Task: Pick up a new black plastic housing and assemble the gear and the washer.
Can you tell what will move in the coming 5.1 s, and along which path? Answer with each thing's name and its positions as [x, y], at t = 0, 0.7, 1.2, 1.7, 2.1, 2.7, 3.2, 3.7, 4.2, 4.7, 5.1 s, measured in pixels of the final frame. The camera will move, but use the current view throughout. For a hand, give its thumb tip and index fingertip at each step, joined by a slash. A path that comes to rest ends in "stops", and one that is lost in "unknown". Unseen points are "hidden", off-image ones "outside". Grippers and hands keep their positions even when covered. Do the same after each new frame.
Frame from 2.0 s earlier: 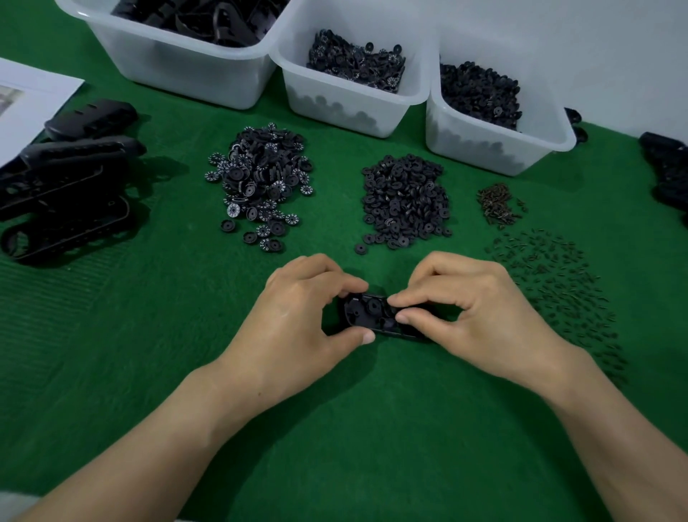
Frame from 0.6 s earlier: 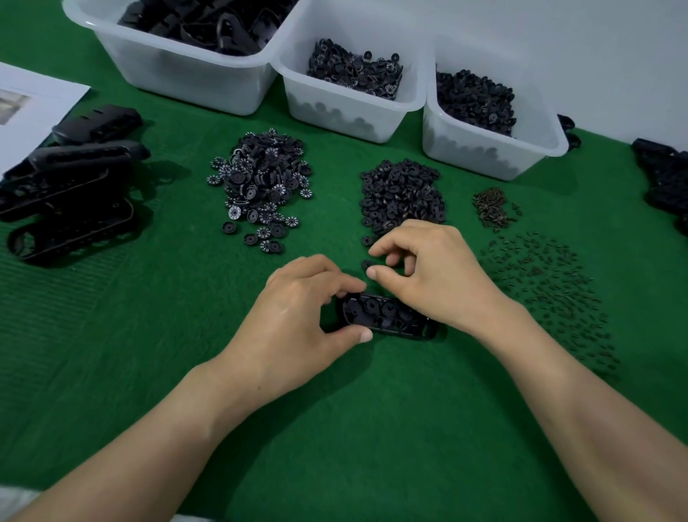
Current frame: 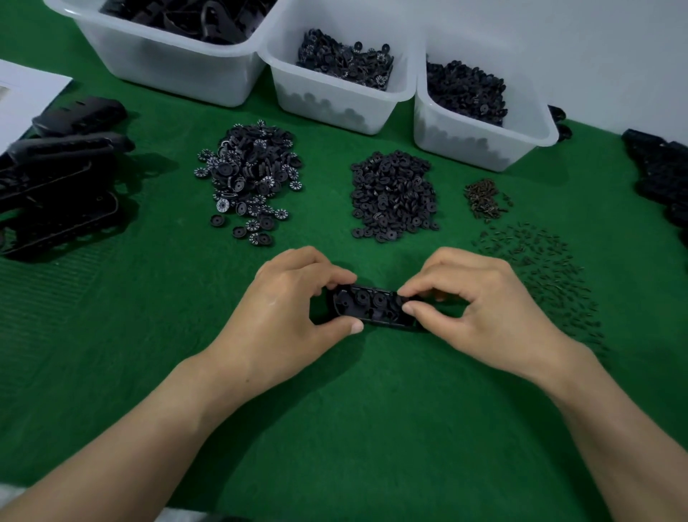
black plastic housing: [376, 307] [411, 352] [580, 442] [582, 426] [586, 426] [576, 424] [562, 421] [586, 425] [584, 425] [583, 425] [576, 424]
black washer: [380, 300] [414, 346] [584, 435] [586, 417] stops
black washer: [402, 302] [433, 351] [600, 445] [598, 421] stops
tiny metal spring: hidden hidden hidden hidden [600, 385] [591, 409] [559, 410] hidden hidden hidden hidden
tiny metal spring: hidden hidden hidden hidden hidden hidden hidden [574, 382] [574, 382] [569, 378] [570, 410]
left hand: [366, 322]/[362, 275] [402, 370]/[396, 320] [577, 463]/[568, 402] [572, 459]/[555, 401] [581, 458]/[554, 403] [577, 456]/[550, 399] [582, 457]/[553, 402] [583, 457]/[551, 399] [583, 455]/[549, 398] [580, 455]/[549, 398] [586, 454]/[552, 399]
right hand: [404, 305]/[396, 295] [527, 283]/[521, 267] [616, 381]/[615, 376] [594, 395]/[595, 394] [604, 396]/[592, 384] [592, 407]/[595, 409] [561, 408]/[561, 411] [584, 376]/[573, 367] [578, 388]/[577, 380] [567, 381]/[565, 378] [574, 411]/[568, 411]

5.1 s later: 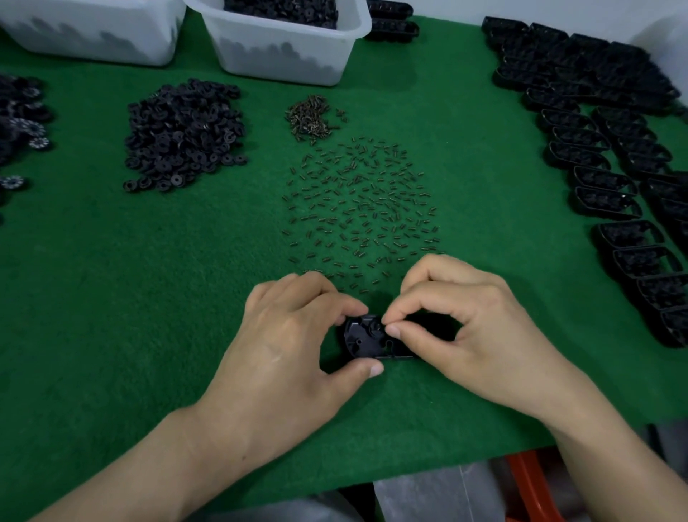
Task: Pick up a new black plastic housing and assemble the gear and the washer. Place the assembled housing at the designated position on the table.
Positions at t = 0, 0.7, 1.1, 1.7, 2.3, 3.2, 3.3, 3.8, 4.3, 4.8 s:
black plastic housing: [387, 339] [396, 337] [396, 337] [396, 338] [398, 337] [418, 91] [416, 72] [394, 46] [403, 45] [403, 45]
tiny metal spring: hidden hidden [412, 294] [417, 326] hidden hidden hidden hidden hidden hidden
left hand: [390, 369]/[371, 319] [386, 368]/[369, 319] [387, 369]/[369, 320] [390, 369]/[370, 320] [388, 368]/[370, 321] [412, 111]/[396, 64] [414, 94]/[399, 54] [400, 81]/[380, 43] [409, 77]/[400, 31] [87, 197]/[92, 193]
right hand: [387, 327]/[383, 328] [418, 301]/[412, 288] [410, 294]/[411, 296] [419, 329]/[418, 328] [447, 318]/[426, 323] [442, 114]/[441, 111] [439, 88]/[436, 88] [418, 60]/[415, 62] [427, 49]/[422, 41] [146, 184]/[147, 175]

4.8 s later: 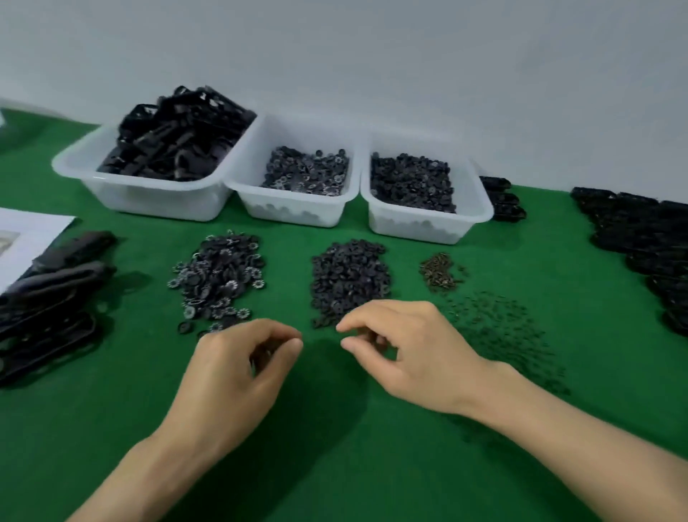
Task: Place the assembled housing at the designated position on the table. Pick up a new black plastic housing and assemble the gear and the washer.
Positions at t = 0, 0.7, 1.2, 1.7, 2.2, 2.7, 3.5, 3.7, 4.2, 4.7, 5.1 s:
black plastic housing: [59, 282] [11, 283] [126, 395] [158, 436] [163, 448] [168, 412] stops
black gear with white markings: hidden hidden hidden hidden [171, 352] [207, 345] [182, 402] [187, 399] stops
black gear with white markings: hidden hidden hidden hidden hidden hidden hidden [189, 348] [210, 361] [211, 361] [199, 398]
left hand: [302, 346]/[311, 346] [37, 366]/[33, 355] [109, 394]/[103, 341] [144, 445]/[122, 419] [163, 416]/[157, 387] [165, 444]/[159, 381] [164, 440]/[150, 367] stops
right hand: [344, 341]/[339, 330] [91, 267]/[73, 253] [208, 371]/[171, 373] [216, 340]/[187, 342] [179, 409]/[178, 397] [204, 350]/[213, 341] [175, 405]/[154, 405] [202, 353]/[184, 349] [210, 368]/[203, 363] [208, 371]/[206, 366] [194, 405]/[194, 396]

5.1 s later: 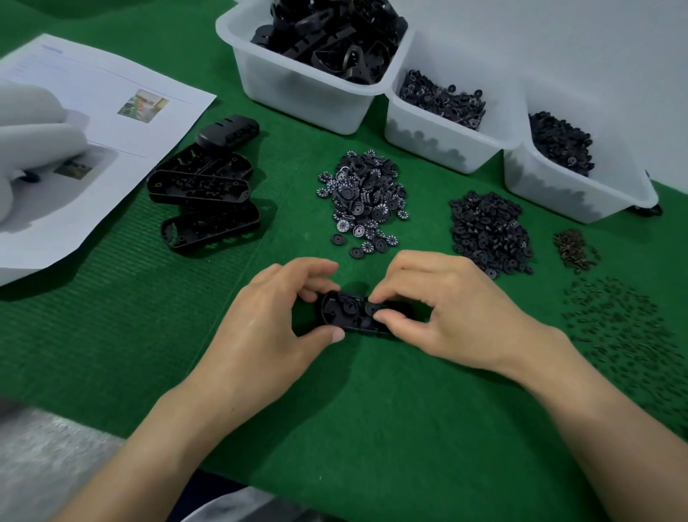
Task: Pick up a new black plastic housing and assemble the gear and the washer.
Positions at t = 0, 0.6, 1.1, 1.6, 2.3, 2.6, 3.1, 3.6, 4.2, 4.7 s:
black plastic housing: [365, 315] [366, 315] [367, 314] [366, 316] [371, 316] [379, 318] [496, 339] [499, 336] [494, 336] [483, 335]
black gear with white markings: [350, 307] [350, 307] [350, 307] [350, 307] [350, 307] [350, 307] [464, 328] [467, 327] [467, 327] hidden
black gear with white markings: [372, 309] [369, 309] [369, 309] [369, 309] [369, 309] [369, 309] [480, 333] stops
black gear with white markings: [357, 253] [357, 253] [384, 268] [387, 310] [388, 312] [388, 312] [499, 339] stops
black washer: hidden hidden hidden hidden hidden hidden hidden [486, 296] [477, 303] [466, 327]
left hand: [345, 336]/[346, 268] [346, 334]/[346, 266] [348, 333]/[346, 264] [346, 334]/[345, 269] [346, 334]/[345, 269] [351, 334]/[352, 270] [471, 349]/[477, 287] [467, 356]/[475, 293] [466, 359]/[473, 291] [462, 357]/[470, 289]
right hand: [377, 314]/[372, 306] [366, 270]/[351, 250] [382, 272]/[377, 273] [386, 317]/[378, 308] [397, 304]/[382, 283] [418, 307]/[400, 304] [516, 283]/[513, 276] [480, 299]/[485, 300] [468, 304]/[475, 304] [470, 331]/[465, 324]

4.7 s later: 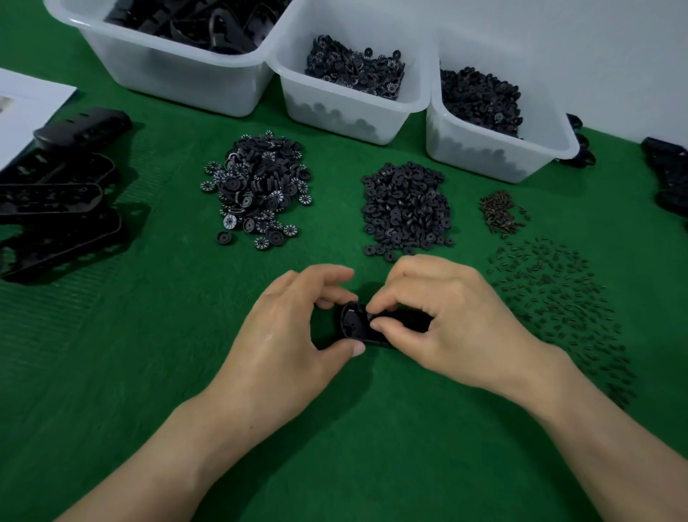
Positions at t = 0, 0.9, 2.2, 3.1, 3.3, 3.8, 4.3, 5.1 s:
black plastic housing: [378, 326] [389, 325] [392, 326] [390, 327] [390, 326] [467, 392] [554, 453] [545, 449]
black washer: [370, 317] [371, 316] [371, 316] [371, 316] [371, 316] [444, 375] [525, 432] hidden
black washer: [370, 251] [360, 261] [390, 319] [390, 319] [390, 319] [467, 384] [555, 444] hidden
black washer: hidden hidden [391, 260] [410, 318] [407, 318] [484, 391] [568, 450] hidden
tiny metal spring: hidden hidden hidden hidden hidden hidden [541, 404] [524, 426]
left hand: [366, 350]/[364, 276] [369, 348]/[366, 274] [370, 350]/[368, 282] [370, 349]/[368, 278] [368, 349]/[366, 278] [435, 402]/[453, 334] [525, 469]/[530, 374] [529, 475]/[523, 373]
right hand: [374, 321]/[370, 314] [363, 266]/[356, 261] [383, 258]/[393, 257] [414, 323]/[409, 310] [412, 322]/[405, 304] [576, 336]/[558, 313] [543, 409]/[535, 401] [525, 429]/[522, 424]

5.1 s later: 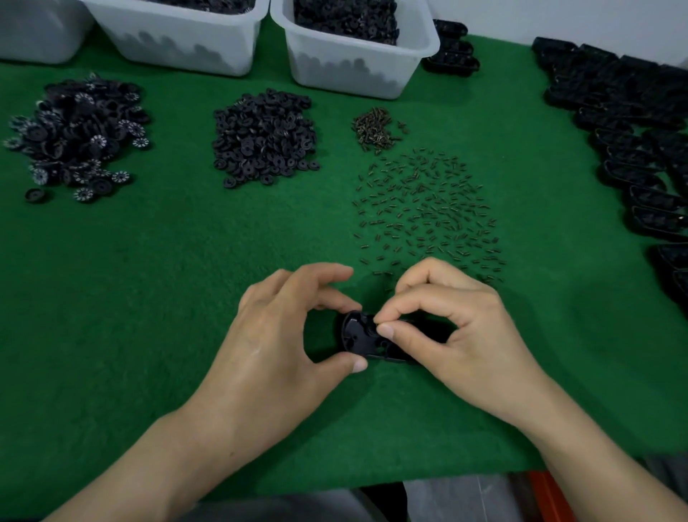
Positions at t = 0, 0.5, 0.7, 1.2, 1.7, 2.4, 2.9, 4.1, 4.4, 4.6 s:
tiny metal spring: hidden hidden hidden hidden [389, 280] [382, 318] [387, 316] hidden hidden hidden
left hand: [373, 367]/[364, 272] [374, 365]/[366, 271] [377, 365]/[364, 271] [368, 356]/[355, 265] stops
right hand: [378, 327]/[373, 323] [373, 325]/[368, 319] [378, 323]/[376, 325] [417, 276]/[410, 269] [392, 280]/[392, 287] [385, 315]/[378, 313] [392, 316]/[386, 316] [412, 308]/[413, 311] [405, 317]/[400, 313] [408, 314]/[406, 314]

